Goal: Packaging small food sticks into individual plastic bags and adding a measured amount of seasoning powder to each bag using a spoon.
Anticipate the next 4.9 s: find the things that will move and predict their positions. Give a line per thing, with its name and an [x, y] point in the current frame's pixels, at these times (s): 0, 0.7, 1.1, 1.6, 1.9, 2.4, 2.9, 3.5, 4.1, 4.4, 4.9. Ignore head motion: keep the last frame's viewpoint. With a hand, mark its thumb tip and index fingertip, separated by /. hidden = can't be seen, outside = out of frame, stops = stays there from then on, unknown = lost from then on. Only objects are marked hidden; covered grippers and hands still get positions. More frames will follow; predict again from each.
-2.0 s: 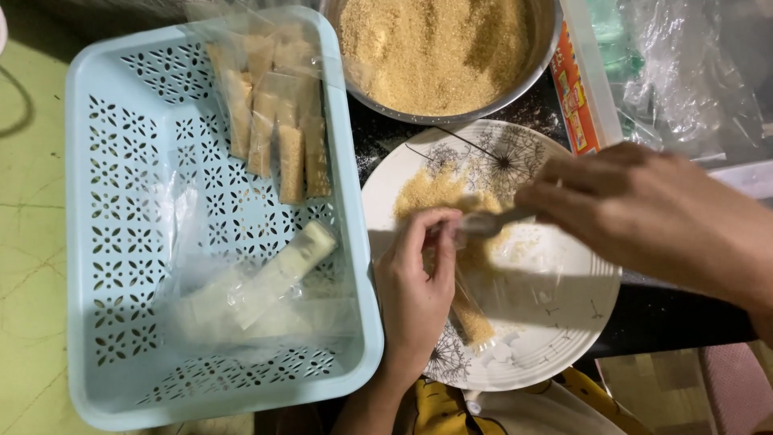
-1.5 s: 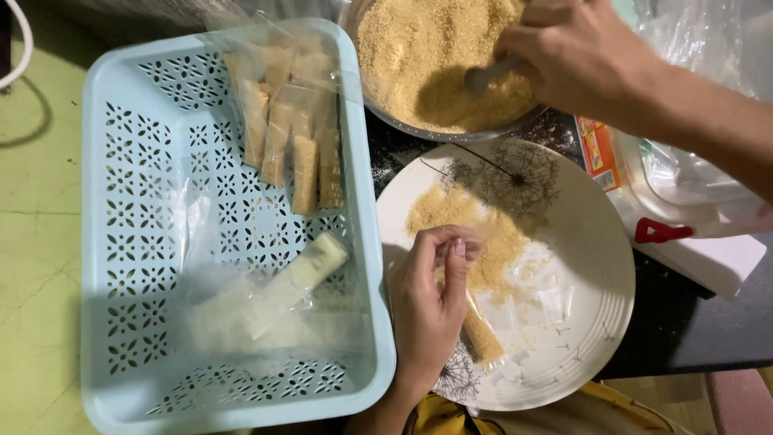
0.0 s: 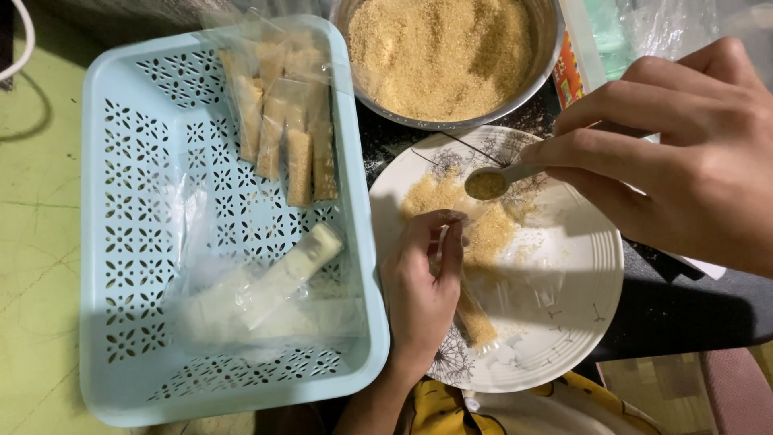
small gray measuring spoon: [519, 172] [510, 193] [490, 68] [452, 80] [498, 112] [511, 185] [567, 225] [520, 256] stops
narrow clear bag with golden granules: [470, 307] [470, 305] [466, 305] [461, 307] [463, 305] [467, 307] [467, 309] [470, 304] [478, 265] [479, 242] [477, 234]
left hand: [458, 228]/[458, 220] [460, 234]/[462, 214] [458, 235]/[454, 211] [460, 234]/[457, 207] [461, 235]/[456, 211] [466, 234]/[463, 213] [456, 234]/[450, 206] [457, 234]/[449, 208] [472, 236]/[467, 225] [483, 241]/[478, 228] [497, 251]/[474, 244]
right hand: [535, 164]/[527, 150] [537, 187]/[523, 179] [523, 59]/[491, 45] [470, 73]/[453, 76] [522, 114]/[497, 97] [529, 168]/[521, 170] [566, 228]/[564, 214] [497, 219]/[485, 203] [507, 186]/[526, 144] [504, 186]/[498, 184] [482, 213]/[482, 217]

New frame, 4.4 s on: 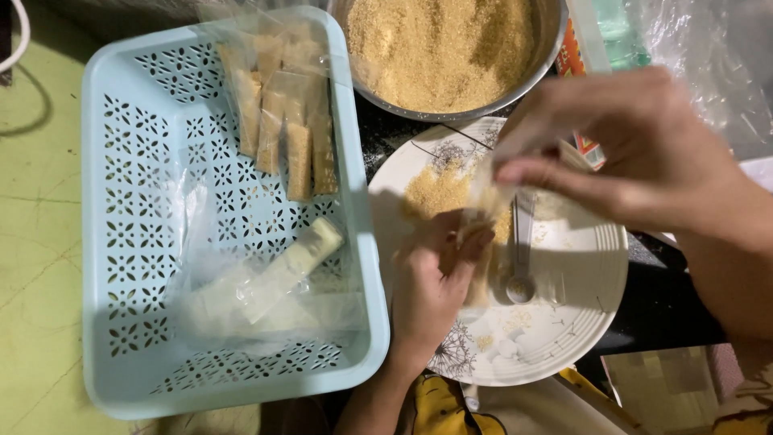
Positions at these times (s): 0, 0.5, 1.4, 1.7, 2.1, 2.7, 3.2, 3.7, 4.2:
narrow clear bag with golden granules: [478, 236] [477, 227] [470, 221] [526, 207] [564, 243] [425, 113] [377, 95] [260, 161] [260, 161]
left hand: [484, 235]/[479, 222] [498, 246]/[475, 239] [471, 241]/[461, 216] [470, 244]/[461, 206] [488, 230]/[479, 202] [348, 265]/[339, 232] [345, 232]/[340, 200] [408, 247]/[401, 203] [481, 248]/[443, 194]
right hand: [504, 178]/[498, 176] [482, 206]/[483, 210] [470, 224]/[461, 213] [561, 185]/[512, 204] [564, 262]/[540, 252] [438, 77]/[429, 87] [418, 44]/[388, 27] [471, 223]/[486, 224] [431, 264]/[421, 258]

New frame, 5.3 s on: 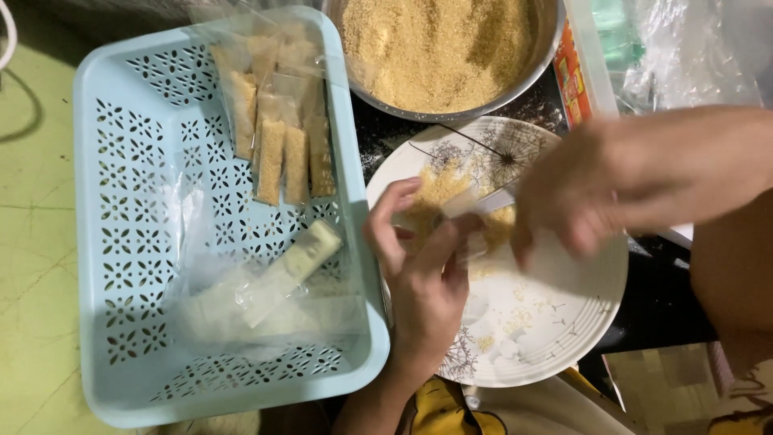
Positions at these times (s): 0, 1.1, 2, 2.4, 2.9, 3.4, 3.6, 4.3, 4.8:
small gray measuring spoon: [489, 203] [489, 203] [489, 203] [489, 203] [482, 201] [486, 172] [473, 56] outside [476, 15]
narrow clear plastic bag: [467, 224] [497, 243] [482, 265] [478, 273] [473, 281] [471, 291] stops
left hand: [478, 227]/[477, 220] [490, 255]/[471, 185] [498, 241]/[485, 235] [517, 262]/[503, 238] [485, 228]/[479, 224] [482, 233]/[477, 225] [490, 236]/[476, 231] [495, 237]/[479, 234] [486, 231]/[474, 231]
right hand: [567, 240]/[582, 267] [488, 226]/[515, 212] [504, 232]/[487, 206] [499, 235]/[484, 228] [487, 183]/[482, 186] [534, 172]/[508, 169] [501, 52]/[497, 61] outside [529, 15]/[482, 6]

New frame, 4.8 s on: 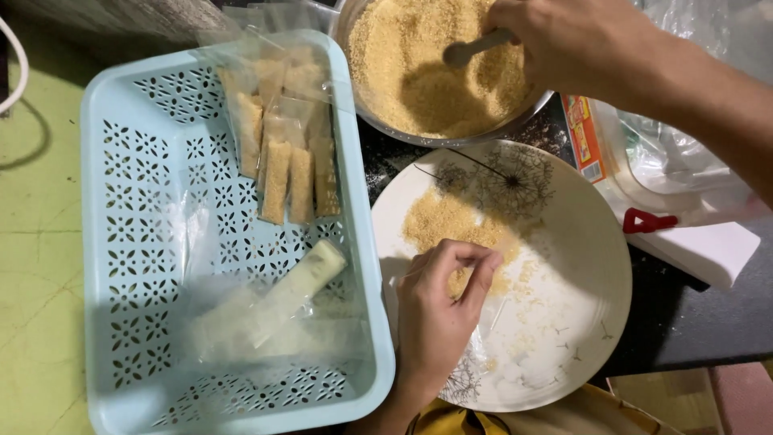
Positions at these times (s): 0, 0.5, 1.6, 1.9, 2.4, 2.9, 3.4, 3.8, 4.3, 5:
small gray measuring spoon: [486, 43] [476, 78] [552, 196] [548, 197] [539, 201] [518, 124] [461, 90] [469, 73] [467, 74] [529, 194]
left hand: [496, 263]/[484, 261] [484, 253]/[472, 254] [491, 259]/[481, 250] [490, 261]/[482, 249] [490, 260]/[476, 240] [487, 260]/[478, 242] [485, 259]/[475, 238] [484, 259]/[474, 237] [481, 258]/[470, 235] [474, 256]/[465, 235]
right hand: [539, 42]/[491, 32] [497, 73]/[482, 77] [573, 188]/[545, 173] [570, 192]/[545, 176] [585, 156]/[529, 186] [548, 105]/[523, 106] [484, 78]/[462, 87] [484, 72]/[470, 71] [495, 74]/[469, 67] [549, 184]/[522, 171]

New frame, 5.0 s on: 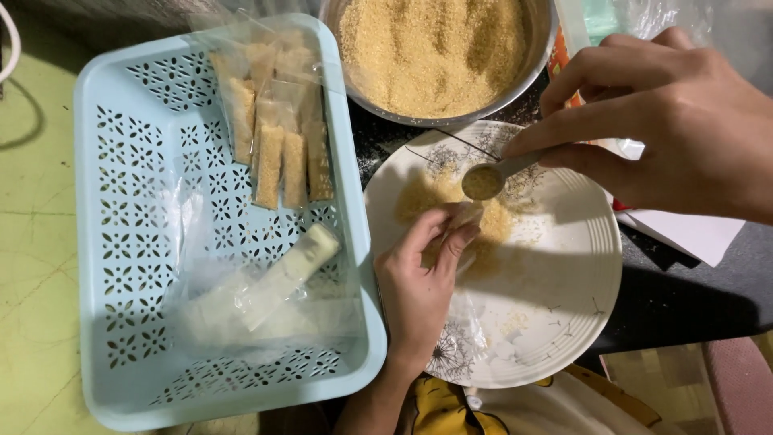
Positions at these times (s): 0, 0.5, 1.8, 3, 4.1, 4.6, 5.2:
small gray measuring spoon: [517, 164] [511, 171] [469, 68] [507, 172] [453, 68] [508, 151] [501, 168]
right hand: [537, 157]/[510, 143] [562, 129]/[499, 167] [476, 77]/[462, 71] [552, 131]/[493, 160] [476, 60]/[452, 64] [522, 153]/[494, 140] [536, 154]/[497, 157]

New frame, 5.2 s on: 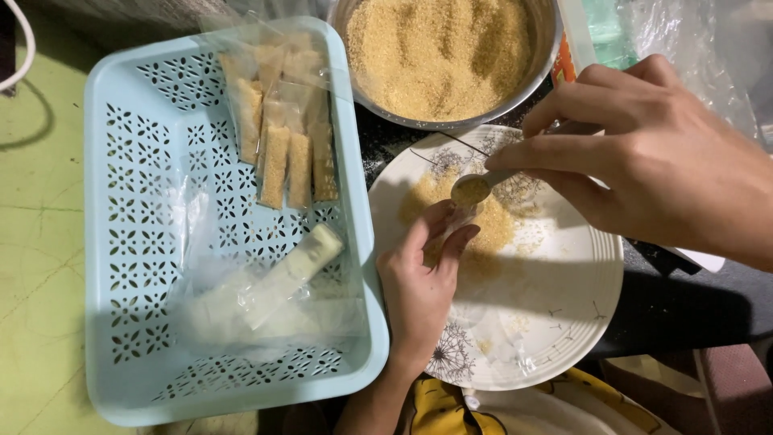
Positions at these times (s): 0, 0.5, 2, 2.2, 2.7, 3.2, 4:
small gray measuring spoon: [504, 173] [498, 159] [495, 132] [497, 164] [497, 169] [492, 176] [445, 82]
right hand: [538, 160]/[501, 162] [534, 136]/[508, 144] [516, 139]/[494, 129] [508, 166]/[486, 155] [516, 174]/[492, 159] [541, 155]/[496, 167] [449, 73]/[440, 83]

